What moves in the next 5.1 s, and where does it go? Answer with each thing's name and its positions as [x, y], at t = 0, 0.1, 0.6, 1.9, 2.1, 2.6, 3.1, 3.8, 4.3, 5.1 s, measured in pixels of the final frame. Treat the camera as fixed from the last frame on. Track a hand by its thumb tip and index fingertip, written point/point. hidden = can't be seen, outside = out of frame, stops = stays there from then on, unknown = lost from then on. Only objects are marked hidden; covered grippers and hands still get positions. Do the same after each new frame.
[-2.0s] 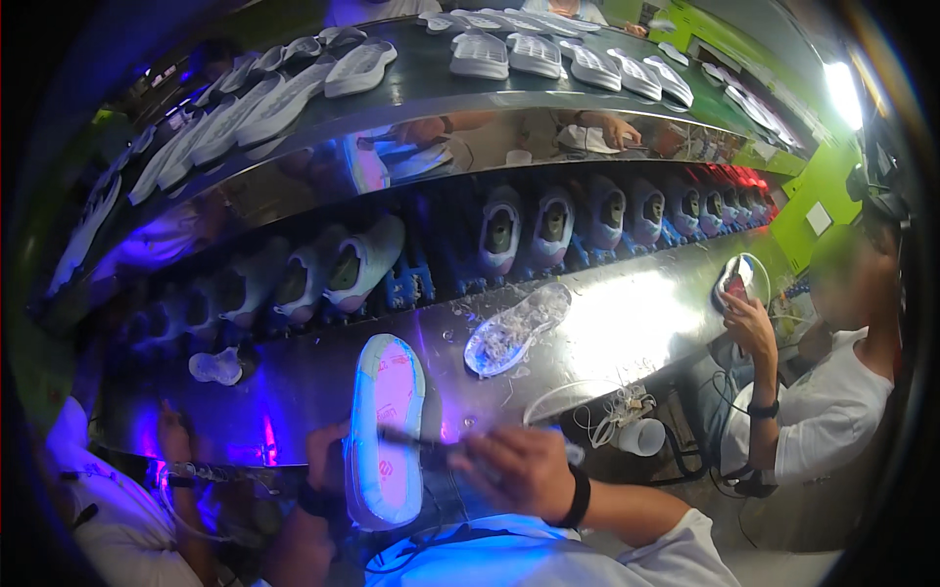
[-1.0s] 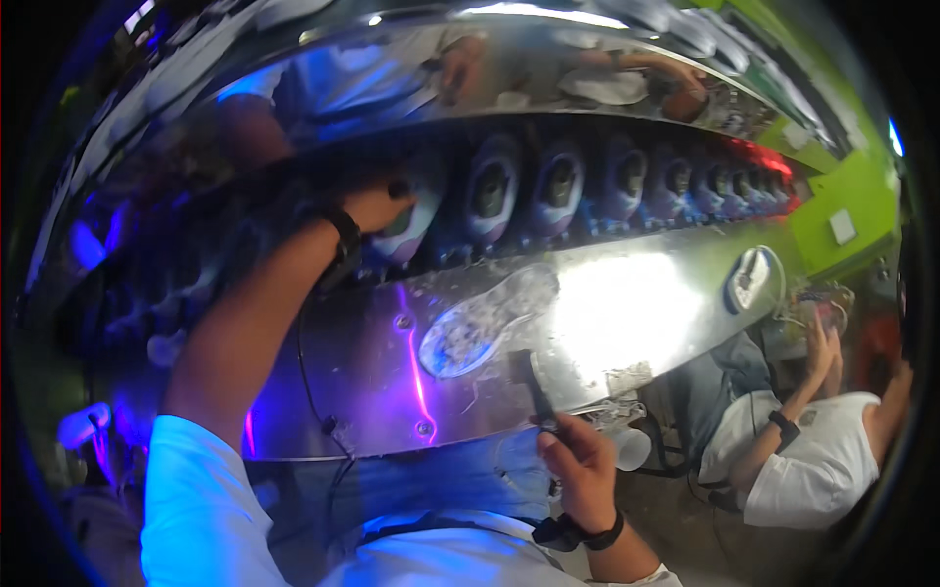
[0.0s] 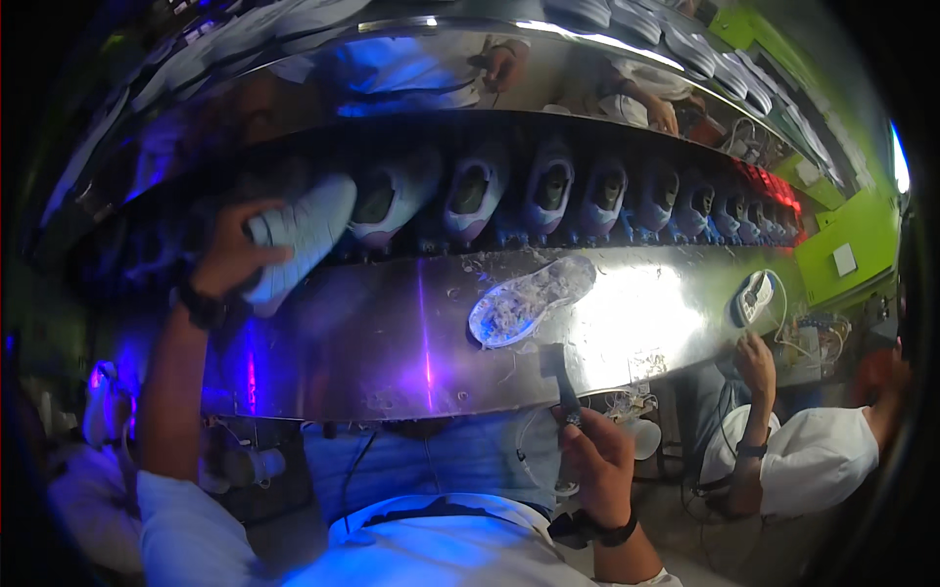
black-handled brush: [566, 390] [553, 389] [555, 411] [563, 367] [552, 382] [497, 376] [429, 383] [395, 412] [392, 404] [408, 456]
white sneaker upper with pink heel: [301, 239] [324, 287] [390, 422] [392, 459] [371, 480] [310, 386] [286, 441] [295, 451] [302, 457] [316, 468]
left hand: [287, 247]/[285, 201] [310, 308]/[317, 251] [383, 424]/[390, 373] [392, 452]/[391, 406] [382, 461]/[376, 412] [323, 386]/[318, 336] [359, 464]/[316, 395] [364, 479]/[325, 444] [367, 484]/[330, 454] [370, 479]/[334, 447]
right hand: [569, 432]/[563, 412] [558, 432]/[553, 412] [557, 453]/[549, 433] [573, 412]/[547, 396] [565, 418]/[541, 404] [514, 417]/[515, 395] [454, 408]/[448, 419] [417, 424]/[412, 425] [413, 422]/[413, 412] [433, 473]/[428, 459]

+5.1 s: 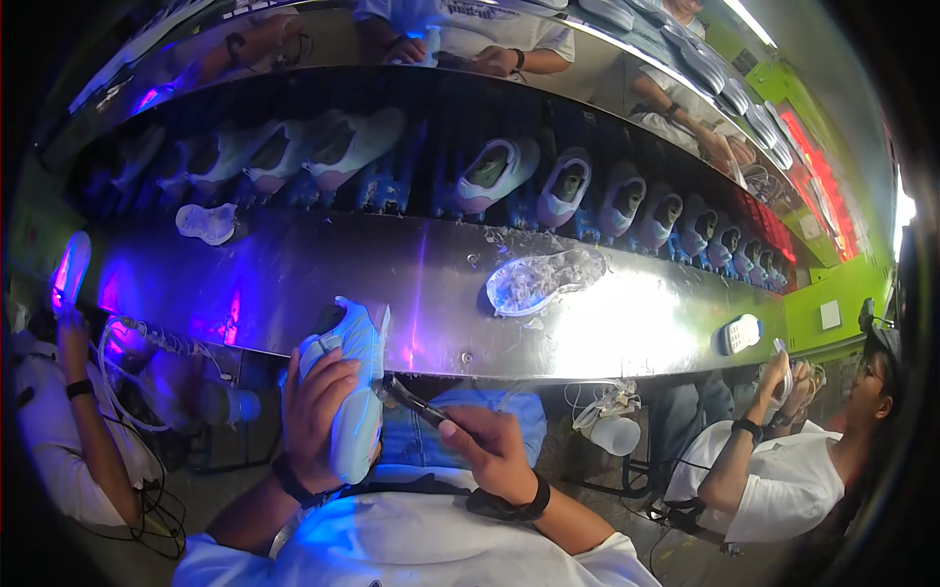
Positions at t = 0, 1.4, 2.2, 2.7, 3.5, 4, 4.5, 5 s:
black-handled brush: [419, 406] [493, 343] [432, 326] [428, 332] [466, 356] [481, 428] [493, 455] [509, 438]
white sneaker upper with pink heel: [352, 389] [425, 317] [372, 269] [342, 253] [382, 395] [381, 390] [378, 376] [376, 365]
left hand: [376, 423]/[353, 380] [412, 356]/[415, 269] [386, 332]/[387, 245] [350, 312]/[326, 212] [375, 436]/[352, 302] [363, 424]/[343, 297] [354, 398]/[342, 273] [338, 353]/[338, 267]
right hand: [441, 427]/[437, 414] [536, 364]/[534, 332] [452, 347]/[451, 323] [449, 357]/[443, 346] [493, 396]/[493, 373] [514, 449]/[508, 420] [540, 470]/[528, 443] [558, 456]/[549, 429]

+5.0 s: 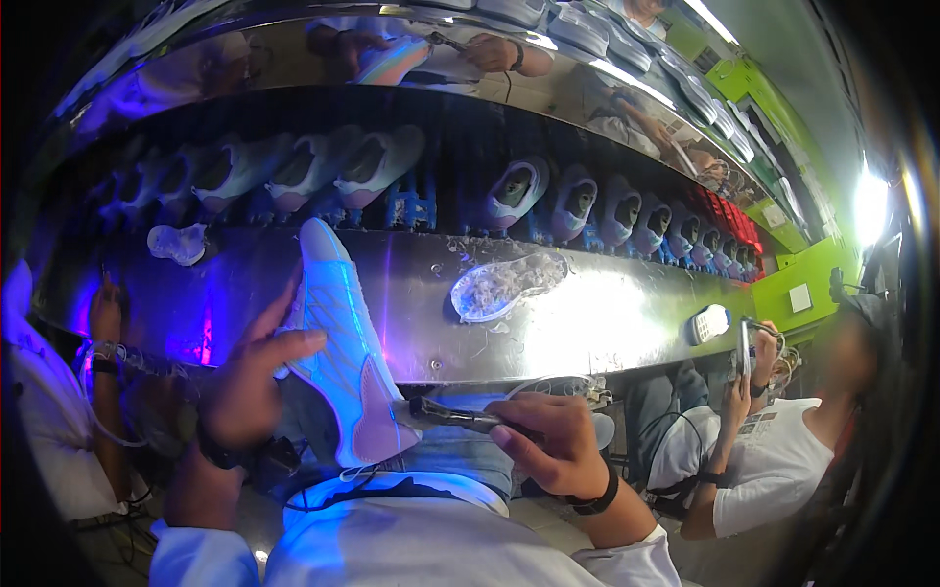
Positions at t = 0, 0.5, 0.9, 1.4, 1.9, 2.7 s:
black-handled brush: [452, 417] [475, 372] [482, 368] [493, 367] [489, 363] [468, 357]
white sneaker upper with pink heel: [345, 352] [361, 356] [372, 367] [382, 381] [375, 380] [373, 385]
left hand: [312, 339]/[318, 274] [314, 315]/[332, 309] [321, 322]/[350, 322] [330, 350]/[388, 378] [339, 381]/[394, 409] [357, 379]/[389, 388]
right hand: [496, 435]/[490, 411] [531, 396]/[528, 372] [544, 385]/[540, 357] [559, 378]/[550, 339] [541, 372]/[535, 334] [501, 368]/[494, 354]

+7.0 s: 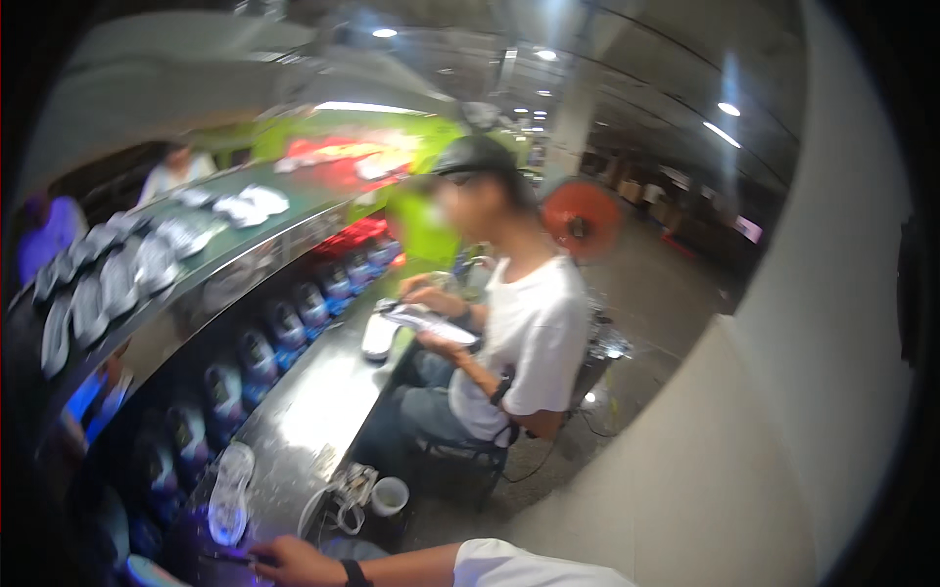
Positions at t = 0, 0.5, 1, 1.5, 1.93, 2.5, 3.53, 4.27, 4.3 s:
black-handled brush: [231, 556] [235, 572] [233, 585] outside outside outside [223, 554] [210, 570] [212, 572]
white sneaker upper with pink heel: hidden outside outside outside outside outside [201, 572] [169, 573] [168, 574]
right hand: [256, 566]/[261, 559] [252, 573]/[260, 581] [246, 585]/[249, 581] outside/[255, 583] outside outside [242, 547]/[223, 537] [224, 570]/[210, 561] [226, 572]/[212, 563]

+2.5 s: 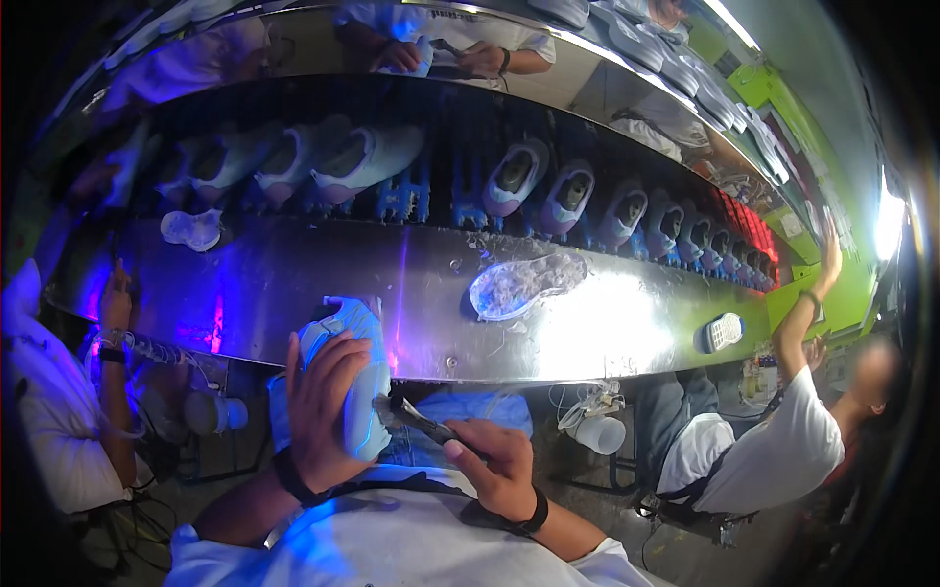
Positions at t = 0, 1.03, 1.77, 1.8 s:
black-handled brush: [421, 423] [503, 344] [438, 319] [435, 322]
white sneaker upper with pink heel: [352, 379] [433, 316] [384, 269] [381, 268]
left hand: [378, 407]/[365, 357] [421, 356]/[424, 269] [396, 325]/[394, 241] [394, 323]/[393, 240]
right hand: [446, 446]/[443, 427] [536, 365]/[534, 336] [455, 338]/[451, 314] [453, 341]/[449, 316]

